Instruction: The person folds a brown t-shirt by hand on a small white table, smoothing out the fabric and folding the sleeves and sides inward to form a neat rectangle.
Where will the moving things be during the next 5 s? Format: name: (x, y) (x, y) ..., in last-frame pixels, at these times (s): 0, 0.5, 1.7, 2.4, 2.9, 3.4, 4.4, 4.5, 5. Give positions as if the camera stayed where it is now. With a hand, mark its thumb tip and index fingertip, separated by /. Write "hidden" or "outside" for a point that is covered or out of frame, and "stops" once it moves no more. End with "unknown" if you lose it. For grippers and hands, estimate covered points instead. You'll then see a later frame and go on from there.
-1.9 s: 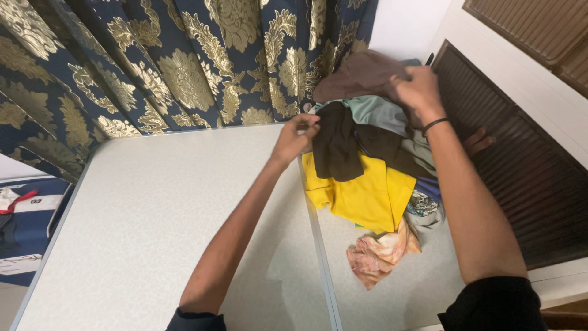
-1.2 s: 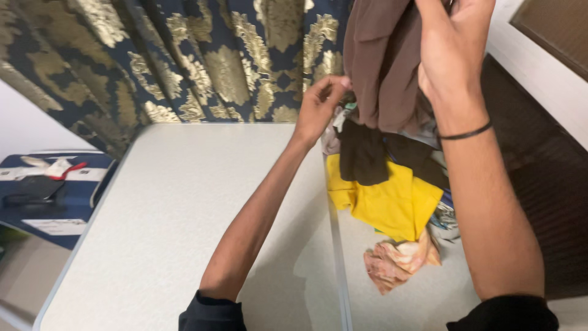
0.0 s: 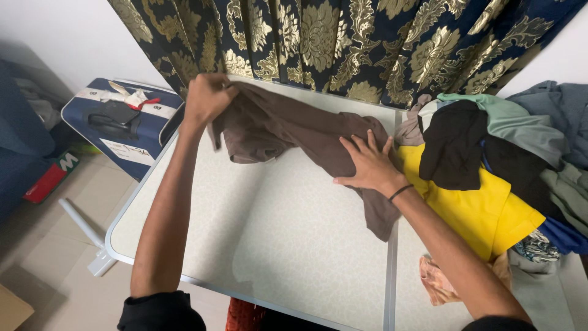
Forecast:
brown t-shirt: (312, 136) (317, 134) (275, 177) (297, 183) (287, 194) (288, 190) (294, 180) (295, 180) (296, 173)
left hand: (234, 88)/(230, 81) (307, 96)/(319, 92) (239, 153)/(261, 126) (227, 126)/(212, 118) (223, 132)/(209, 147) (210, 136)/(201, 124) (198, 131)/(186, 128) (192, 125)/(185, 125) (127, 117)/(130, 125)
right hand: (337, 181)/(343, 140) (350, 110)/(328, 133) (351, 159)/(346, 137) (403, 109)/(415, 94) (311, 177)/(321, 154) (327, 169)/(338, 146) (267, 257)/(257, 221) (274, 263)/(262, 227) (299, 273)/(282, 239)

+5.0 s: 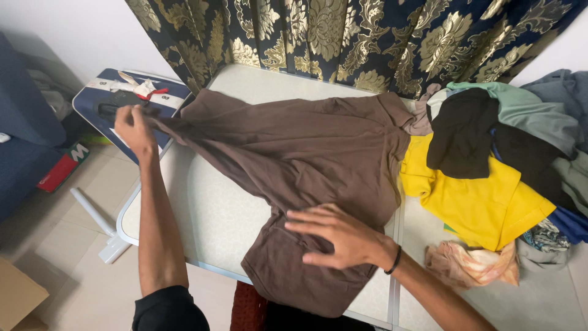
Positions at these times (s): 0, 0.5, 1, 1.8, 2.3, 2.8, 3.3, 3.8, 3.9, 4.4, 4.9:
brown t-shirt: (303, 165) (299, 174) (299, 168) (294, 168) (295, 153) (290, 153) (287, 171) (282, 177) stops
left hand: (141, 105)/(144, 112) (243, 148)/(227, 124) (231, 126)/(218, 102) (237, 114)/(228, 103) (254, 87)/(240, 75) (223, 90)/(221, 92) (178, 144)/(156, 150) (157, 171)/(145, 186) (148, 175)/(139, 192) (164, 157)/(155, 155) (211, 148)/(200, 127)
right hand: (305, 260)/(289, 226) (312, 148)/(319, 127) (312, 135)/(324, 112) (329, 121)/(340, 109) (331, 120)/(346, 99) (322, 121)/(331, 102) (291, 210)/(284, 173) (288, 241)/(279, 198) (288, 243)/(278, 201) (291, 211)/(290, 179) (341, 144)/(352, 123)

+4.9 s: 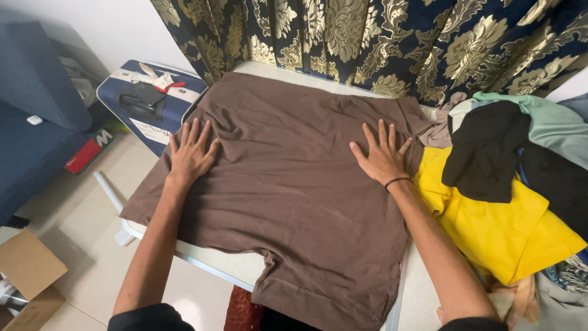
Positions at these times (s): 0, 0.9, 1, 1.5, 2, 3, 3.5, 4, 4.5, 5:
left hand: (217, 144)/(207, 122) (224, 138)/(212, 115) (225, 138)/(212, 116) (219, 137)/(205, 115) (218, 143)/(209, 120) (226, 149)/(215, 126) (216, 132)/(207, 112) (347, 138)/(347, 112) (400, 146)/(394, 118) (422, 123)/(425, 104)
right hand: (352, 147)/(366, 125) (376, 117)/(380, 100) (381, 112)/(382, 92) (348, 132)/(360, 111) (334, 153)/(339, 135) (295, 198)/(293, 171) (320, 172)/(329, 143) (422, 143)/(427, 127) (450, 148)/(446, 129) (429, 142)/(438, 132)

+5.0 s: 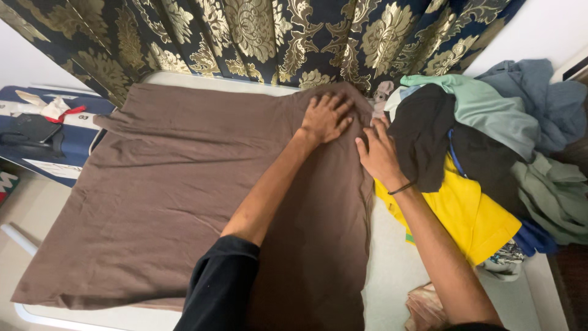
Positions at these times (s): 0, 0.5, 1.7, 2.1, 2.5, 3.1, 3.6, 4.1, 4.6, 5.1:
brown t-shirt: (225, 198) (223, 203) (214, 216) (221, 210) (220, 207) (221, 200) (222, 199) (221, 198) (218, 200) (221, 203)
left hand: (349, 120)/(349, 99) (322, 148)/(324, 124) (169, 204)/(155, 171) (194, 148)/(181, 132) (232, 132)/(219, 107) (282, 119)/(274, 97) (303, 93)/(293, 94) (309, 83)/(307, 71) (308, 77)/(304, 71) (282, 89)/(292, 84)
right hand: (358, 141)/(365, 129) (341, 148)/(343, 134) (277, 328)/(254, 280) (275, 268)/(269, 231) (296, 133)/(301, 113) (321, 98)/(324, 86) (342, 100)/(346, 91) (344, 103)/(346, 90) (340, 103)/(347, 82) (347, 112)/(356, 94)

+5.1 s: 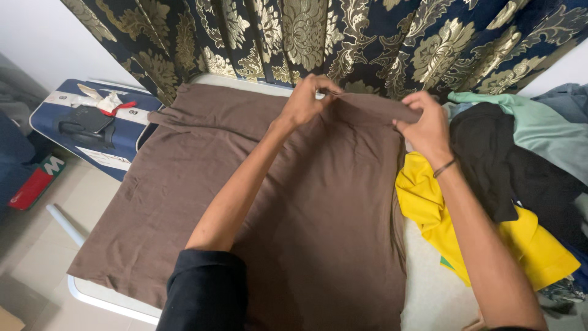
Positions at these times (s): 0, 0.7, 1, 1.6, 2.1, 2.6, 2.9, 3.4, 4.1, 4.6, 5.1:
brown t-shirt: (262, 204) (260, 207) (257, 206) (256, 205) (254, 210) (249, 204) (250, 199) (249, 197) (254, 197) (255, 204) (253, 211)
left hand: (332, 96)/(341, 91) (229, 129)/(218, 108) (208, 125)/(196, 106) (191, 139)/(182, 124) (190, 135)/(175, 118) (229, 108)/(218, 86) (215, 95)/(204, 75) (209, 91)/(187, 77) (331, 141)/(331, 114) (321, 160)/(317, 131) (257, 188)/(251, 158)
right hand: (394, 122)/(406, 105) (348, 150)/(356, 128) (337, 156)/(348, 130) (366, 152)/(383, 130) (365, 154)/(377, 129) (333, 145)/(340, 121) (332, 145)/(338, 120) (334, 144)/(340, 120) (341, 142)/(349, 119) (343, 156)/(354, 134) (339, 183)/(362, 156)

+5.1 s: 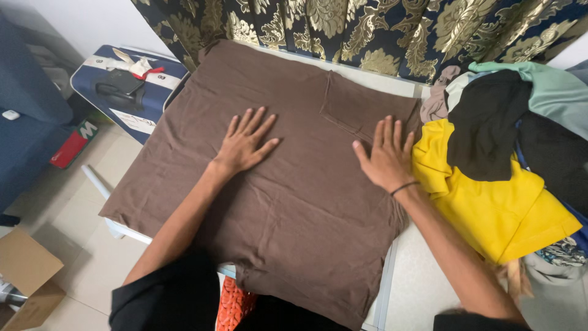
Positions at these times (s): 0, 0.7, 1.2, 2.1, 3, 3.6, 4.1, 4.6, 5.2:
brown t-shirt: (271, 165) (271, 170) (267, 171) (272, 167) (267, 173) (268, 170) (267, 168) (255, 167) (262, 167)
left hand: (275, 143)/(271, 114) (182, 147)/(165, 121) (239, 230)/(238, 192) (257, 267)/(264, 224) (303, 176)/(303, 144) (300, 177)/(300, 144) (285, 178)/(281, 176) (278, 182)/(284, 166) (313, 207)/(322, 180)
right hand: (355, 143)/(380, 117) (323, 205)/(326, 170) (296, 288)/(283, 243) outside/(283, 292) (310, 316)/(288, 304) (338, 220)/(331, 205) (341, 239)/(357, 201) (344, 242)/(354, 198) (341, 198)/(348, 168)

